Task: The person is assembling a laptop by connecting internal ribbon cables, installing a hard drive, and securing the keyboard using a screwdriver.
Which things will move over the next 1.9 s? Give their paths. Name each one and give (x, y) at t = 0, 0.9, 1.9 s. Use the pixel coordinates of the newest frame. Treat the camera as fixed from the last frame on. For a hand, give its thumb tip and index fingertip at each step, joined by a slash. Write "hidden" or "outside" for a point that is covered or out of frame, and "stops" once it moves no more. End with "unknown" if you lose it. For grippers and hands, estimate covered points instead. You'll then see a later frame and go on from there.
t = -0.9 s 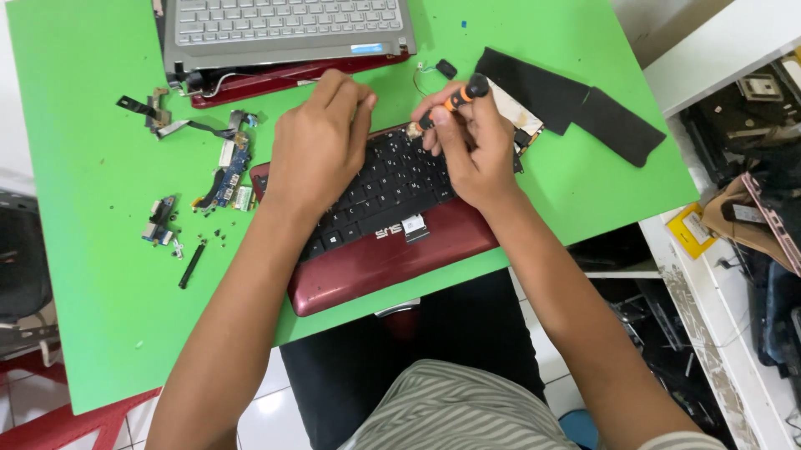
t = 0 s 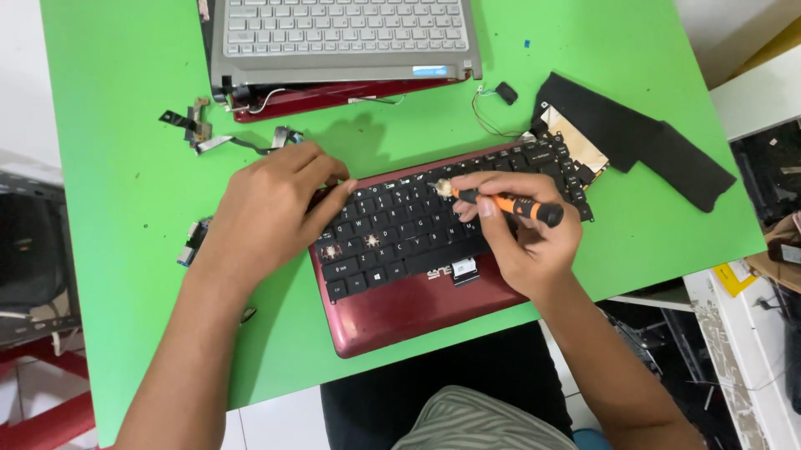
orange and black screwdriver: (504, 202) (483, 209) (480, 210)
right hand: (482, 203)/(487, 193) (461, 209)/(462, 200) (460, 214)/(456, 204)

